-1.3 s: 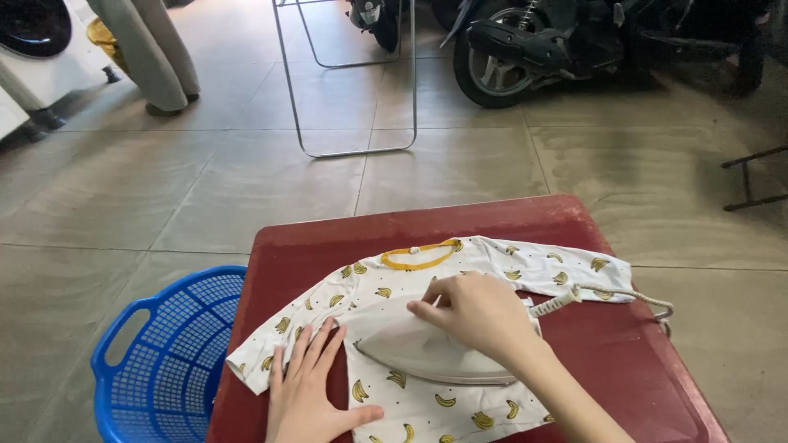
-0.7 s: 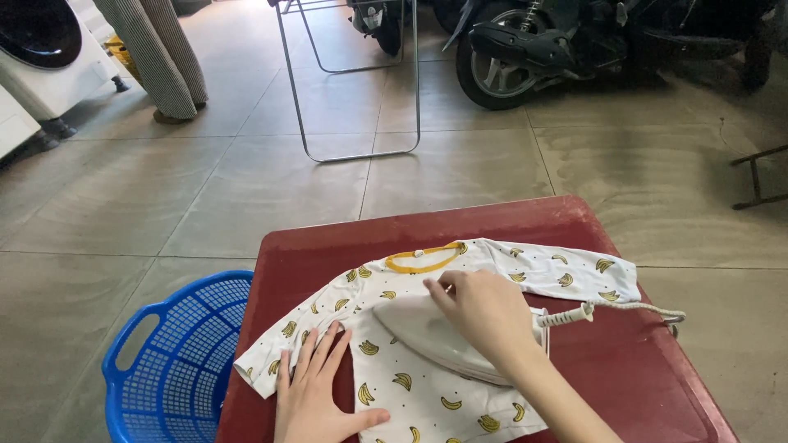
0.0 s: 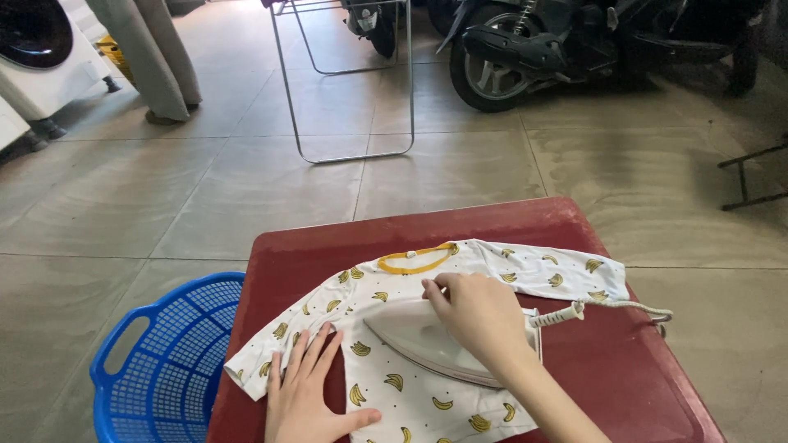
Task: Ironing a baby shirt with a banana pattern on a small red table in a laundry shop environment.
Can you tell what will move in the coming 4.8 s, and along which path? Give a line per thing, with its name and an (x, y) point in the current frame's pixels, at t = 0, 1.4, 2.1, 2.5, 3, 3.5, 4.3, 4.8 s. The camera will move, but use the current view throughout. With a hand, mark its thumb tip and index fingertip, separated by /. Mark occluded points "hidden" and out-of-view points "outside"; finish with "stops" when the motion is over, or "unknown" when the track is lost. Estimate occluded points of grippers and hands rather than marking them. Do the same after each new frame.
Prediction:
right hand: (429, 284)/(440, 300) (425, 293)/(438, 307) (426, 297)/(440, 309) (420, 301)/(439, 307) (417, 302)/(436, 307) stops

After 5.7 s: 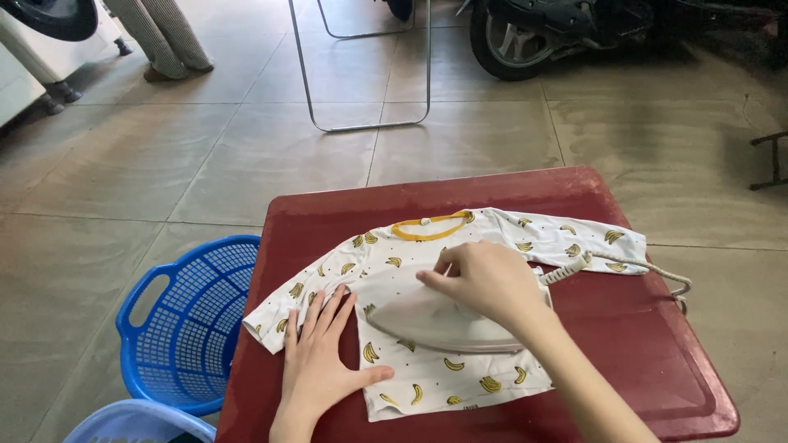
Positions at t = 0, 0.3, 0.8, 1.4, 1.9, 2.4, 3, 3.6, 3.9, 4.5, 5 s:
right hand: (424, 275)/(446, 281) (421, 288)/(442, 287) (426, 279)/(445, 284) (428, 259)/(449, 275) (422, 265)/(449, 275) (422, 265)/(443, 278) (433, 244)/(453, 255) (426, 274)/(449, 284) (426, 278)/(449, 288) (429, 281)/(449, 291) (422, 269)/(444, 280)

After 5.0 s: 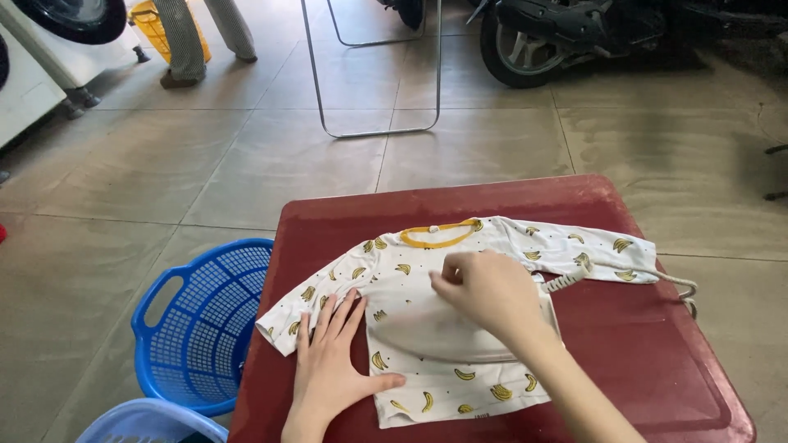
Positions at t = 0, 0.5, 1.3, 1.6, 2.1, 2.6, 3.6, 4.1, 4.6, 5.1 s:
white corded clothes iron: (463, 324) (462, 318) (460, 324) (461, 337) (464, 336) (470, 341) (478, 361) (476, 348) (469, 329) (463, 321)
left hand: (408, 388)/(362, 300) (409, 388)/(361, 302) (408, 391)/(361, 303) (408, 391)/(360, 304) (406, 393)/(361, 302) (393, 430)/(370, 348) outside/(373, 355) outside/(367, 347) (392, 442)/(364, 345) (384, 440)/(364, 347)
right hand: (436, 276)/(458, 288) (438, 263)/(458, 280) (439, 272)/(458, 293) (444, 291)/(462, 305) (443, 288)/(463, 303) (445, 292)/(467, 305) (455, 322)/(475, 327) (453, 306)/(471, 316) (448, 278)/(470, 294) (438, 269)/(457, 283)

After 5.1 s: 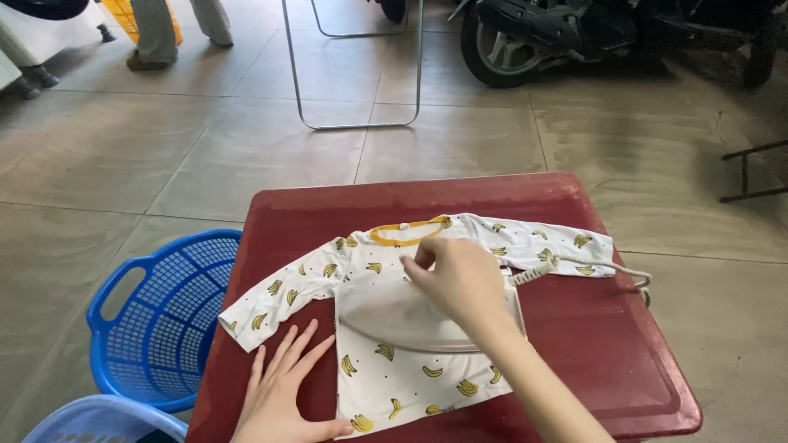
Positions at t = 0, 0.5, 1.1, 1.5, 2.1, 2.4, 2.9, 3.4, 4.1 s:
white corded clothes iron: (431, 314) (427, 307) (424, 300) (425, 303) (424, 302) (420, 292) (416, 290) (418, 286) (418, 276)
left hand: (351, 435)/(332, 341) (354, 433)/(333, 342) (334, 420)/(330, 349) (329, 329)/(326, 298) (368, 337)/(320, 294) stops
right hand: (408, 262)/(427, 276) (410, 238)/(429, 259) (393, 272)/(412, 254) (389, 270)/(410, 251) (391, 285)/(409, 261) (385, 266)/(405, 247) (381, 265)/(402, 250) (384, 261)/(407, 242) (384, 239)/(409, 230)

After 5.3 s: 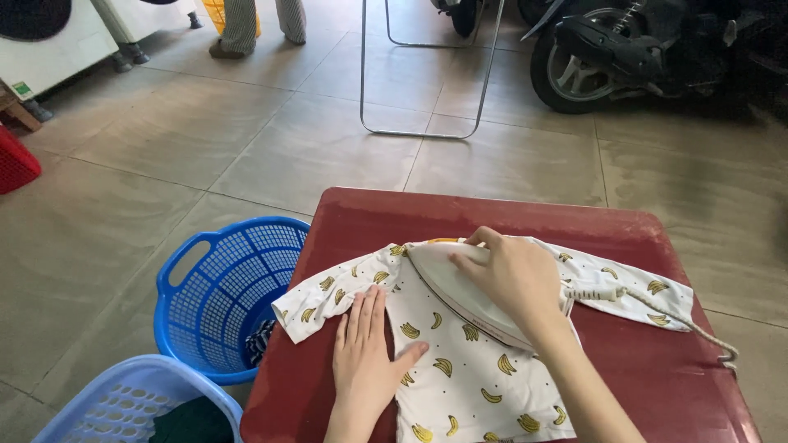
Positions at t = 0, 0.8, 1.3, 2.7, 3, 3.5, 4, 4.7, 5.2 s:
white corded clothes iron: (484, 292) (488, 303) (496, 339) (490, 364) (492, 372) (532, 324) (546, 331) (562, 364) (557, 331)
left hand: (428, 347)/(377, 291) (389, 330)/(379, 291) (380, 326)/(380, 299) (399, 331)/(379, 299) (400, 331)/(379, 299) (397, 324)/(386, 296) (477, 365)/(457, 318) (459, 366)/(423, 312) (479, 381)/(420, 311)
right hand: (454, 257)/(480, 248) (457, 268)/(480, 266) (479, 303)/(499, 313) (476, 318)/(496, 330) (476, 327)/(498, 338) (587, 255)/(577, 270) (556, 267)/(553, 278) (544, 332)/(551, 328) (541, 279)/(548, 273)

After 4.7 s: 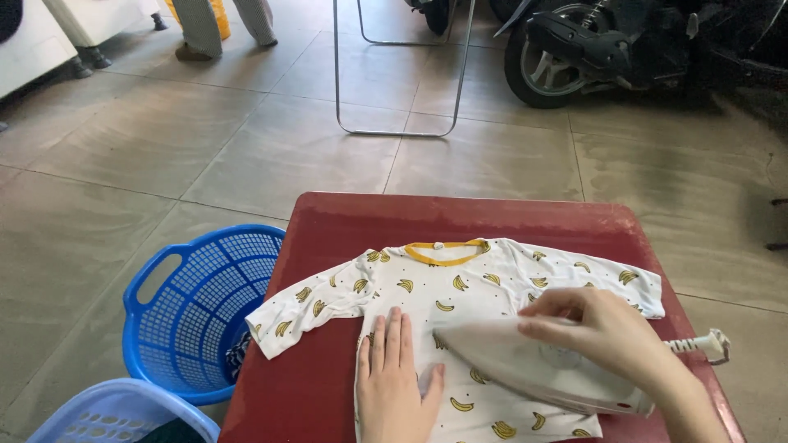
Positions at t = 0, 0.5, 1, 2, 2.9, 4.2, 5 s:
white corded clothes iron: (542, 363) (535, 329) (532, 319) (516, 322) (511, 321) (493, 318) (486, 312)
left hand: (440, 369)/(402, 317) (461, 383)/(398, 317) (461, 382)/(402, 317) (466, 382)/(395, 317) (452, 367)/(393, 316) (455, 368)/(388, 316) (455, 368)/(385, 315)
right hand: (523, 331)/(529, 327) (518, 278)/(524, 271) (514, 269)/(519, 265) (497, 270)/(513, 275) (493, 276)/(508, 280) (472, 276)/(485, 282) (465, 274)/(477, 275)

